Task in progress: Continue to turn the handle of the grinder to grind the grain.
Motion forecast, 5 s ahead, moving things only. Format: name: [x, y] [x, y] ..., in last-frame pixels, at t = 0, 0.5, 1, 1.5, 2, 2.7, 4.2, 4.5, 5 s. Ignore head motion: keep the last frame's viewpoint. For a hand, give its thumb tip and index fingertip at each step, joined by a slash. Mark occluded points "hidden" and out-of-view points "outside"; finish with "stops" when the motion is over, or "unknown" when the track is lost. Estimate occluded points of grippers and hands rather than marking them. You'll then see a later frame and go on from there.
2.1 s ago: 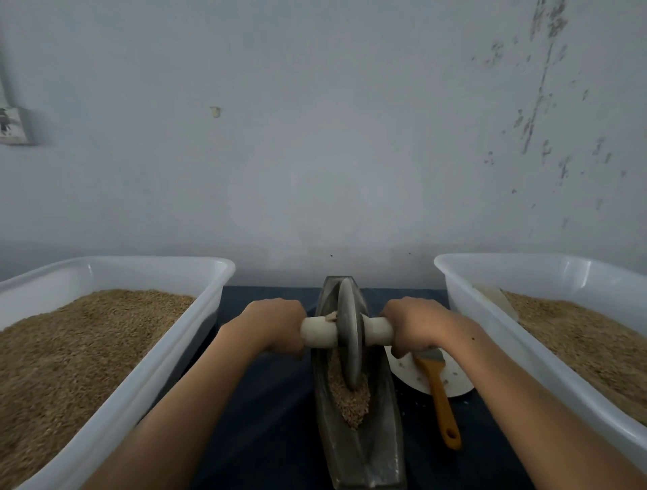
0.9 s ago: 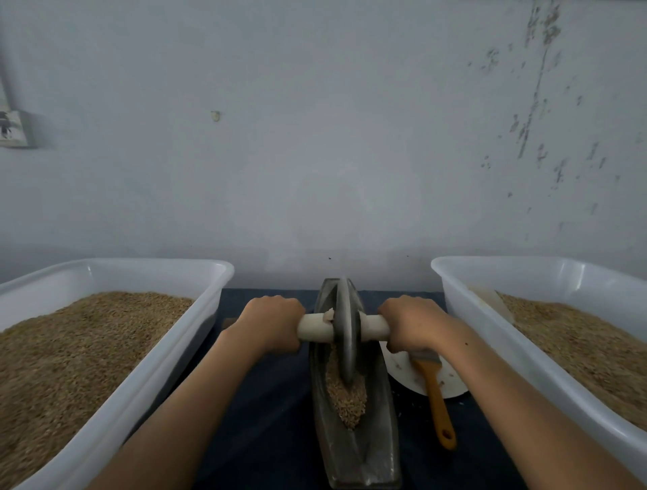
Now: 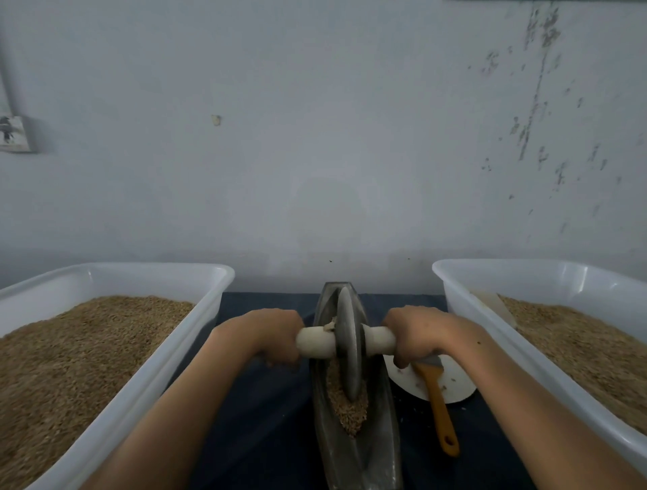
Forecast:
metal grinding wheel with axle handle: [350, 340] [348, 325] [348, 328] [349, 342] [348, 327] [349, 328] [347, 338] [349, 334] [348, 340]
left hand: [295, 365]/[298, 348] [303, 329]/[303, 312] [301, 336]/[300, 316] [292, 369]/[294, 358] [299, 334]/[299, 314] [301, 336]/[301, 316] [295, 360]/[296, 336] [298, 346]/[297, 324] [292, 367]/[296, 340]
right hand: [394, 361]/[384, 339] [386, 330]/[378, 320] [388, 335]/[379, 326] [395, 363]/[384, 343] [386, 334]/[378, 323] [386, 333]/[378, 324] [393, 355]/[384, 337] [389, 347]/[382, 331] [393, 362]/[383, 340]

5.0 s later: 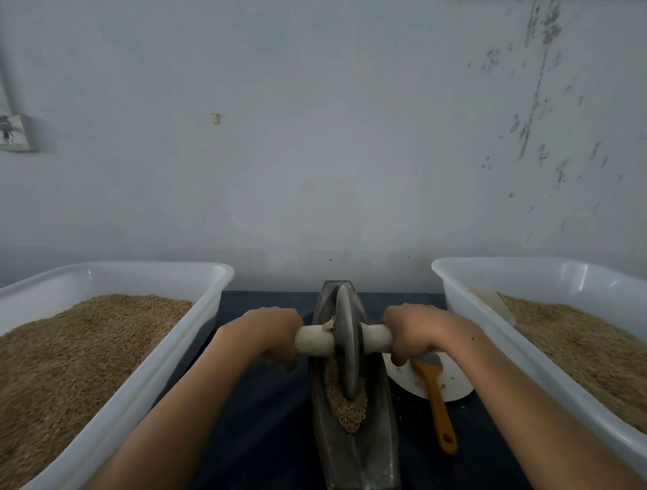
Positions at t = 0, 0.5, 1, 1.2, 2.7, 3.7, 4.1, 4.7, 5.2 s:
metal grinding wheel with axle handle: [347, 338] [345, 326] [346, 322] [345, 326] [345, 325] [348, 338] [346, 321] [346, 323] [348, 337]
left hand: [291, 365]/[295, 338] [298, 339]/[299, 319] [301, 325]/[301, 309] [298, 335]/[300, 315] [302, 331]/[303, 313] [292, 363]/[294, 342] [301, 320]/[301, 305] [297, 328]/[299, 312] [292, 356]/[291, 335]
right hand: [392, 361]/[383, 339] [386, 336]/[380, 323] [384, 326]/[378, 317] [386, 334]/[381, 322] [383, 330]/[375, 319] [394, 358]/[384, 339] [382, 318]/[376, 313] [385, 326]/[377, 319] [388, 352]/[380, 333]

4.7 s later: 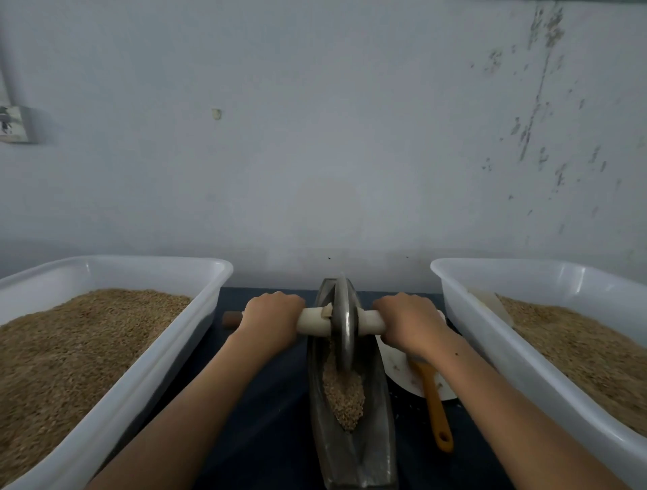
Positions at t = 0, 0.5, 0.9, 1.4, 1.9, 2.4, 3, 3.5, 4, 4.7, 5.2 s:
metal grinding wheel with axle handle: [345, 321] [346, 335] [344, 323] [344, 322] [345, 336] [343, 322] [344, 318] [346, 333] [345, 334] [346, 334] [344, 318]
left hand: [295, 326]/[298, 309] [290, 353]/[289, 332] [297, 329]/[295, 311] [296, 325]/[297, 308] [291, 356]/[292, 332] [295, 329]/[296, 313] [298, 315]/[298, 305] [291, 350]/[293, 326] [289, 354]/[289, 332] [289, 356]/[288, 334] [295, 315]/[297, 302]
right hand: [383, 324]/[376, 317] [386, 351]/[379, 332] [383, 332]/[376, 319] [383, 328]/[378, 319] [390, 356]/[382, 336] [384, 328]/[378, 319] [382, 317]/[377, 314] [389, 352]/[382, 333] [392, 354]/[384, 335] [392, 353]/[382, 334] [383, 319]/[376, 316]

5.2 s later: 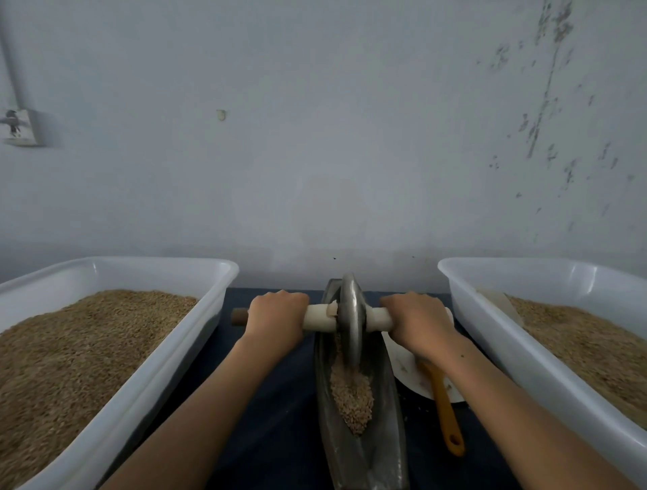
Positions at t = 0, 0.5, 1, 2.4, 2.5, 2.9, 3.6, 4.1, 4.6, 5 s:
metal grinding wheel with axle handle: [351, 318] [353, 330] [352, 337] [353, 338] [353, 337] [350, 321] [350, 319] [352, 328] [352, 337] [351, 321]
left hand: [302, 316]/[303, 303] [296, 343]/[296, 323] [293, 362]/[293, 340] [294, 361]/[295, 336] [295, 358]/[295, 334] [302, 324]/[303, 308] [302, 321]/[304, 306] [300, 336]/[299, 317] [296, 361]/[295, 336] [303, 320]/[303, 305]
right hand: [390, 319]/[383, 316] [395, 346]/[388, 329] [401, 358]/[391, 339] [401, 360]/[391, 339] [399, 357]/[390, 337] [390, 322]/[382, 315] [388, 319]/[382, 316] [392, 341]/[385, 325] [400, 360]/[391, 340] [389, 322]/[382, 316]

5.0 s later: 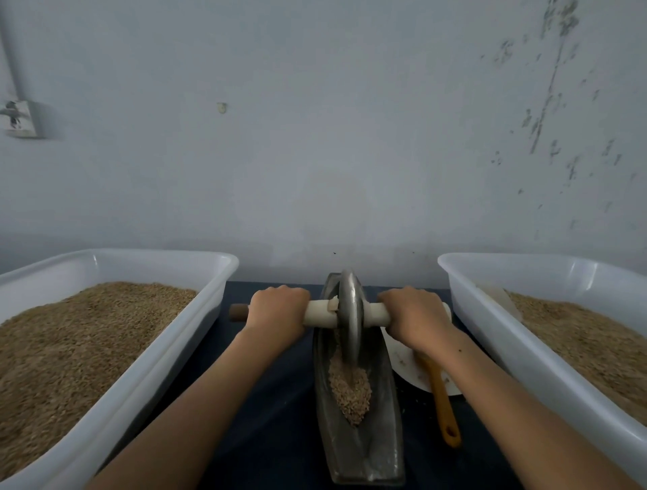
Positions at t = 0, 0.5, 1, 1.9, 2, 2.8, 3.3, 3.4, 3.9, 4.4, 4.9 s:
metal grinding wheel with axle handle: [350, 314] [349, 323] [351, 334] [351, 329] [350, 320] [350, 314] [351, 332] [351, 324] [353, 334] [352, 316] [351, 323]
left hand: [302, 313]/[302, 298] [296, 334]/[294, 312] [290, 358]/[288, 347] [292, 346]/[291, 326] [297, 328]/[296, 308] [301, 318]/[301, 302] [293, 353]/[289, 344] [298, 336]/[296, 317] [292, 358]/[288, 351] [301, 316]/[302, 301] [299, 332]/[297, 312]
right hand: [388, 315]/[381, 310] [393, 338]/[388, 322] [399, 357]/[394, 339] [396, 351]/[389, 332] [392, 331]/[387, 317] [387, 319]/[382, 310] [400, 355]/[392, 337] [395, 340]/[390, 324] [401, 358]/[393, 341] [389, 323]/[384, 312] [391, 335]/[387, 320]

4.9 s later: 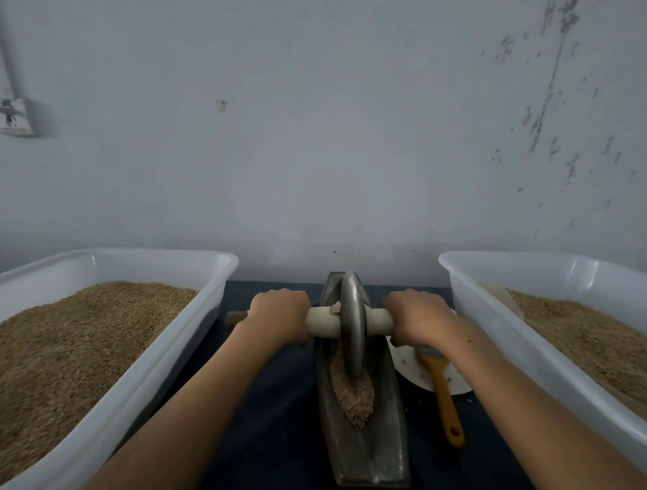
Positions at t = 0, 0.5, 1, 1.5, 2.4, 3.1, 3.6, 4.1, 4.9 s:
left hand: [300, 332]/[298, 312] [294, 358]/[294, 341] [300, 334]/[300, 310] [301, 320]/[300, 304] [303, 325]/[302, 306] [301, 325]/[301, 305] [302, 321]/[304, 304] [295, 354]/[293, 342] [299, 334]/[297, 314]
right hand: [392, 334]/[389, 320] [404, 359]/[400, 342] [393, 331]/[387, 315] [392, 320]/[386, 311] [391, 325]/[387, 312] [392, 328]/[386, 314] [390, 325]/[387, 311] [398, 352]/[391, 336] [393, 335]/[388, 322]

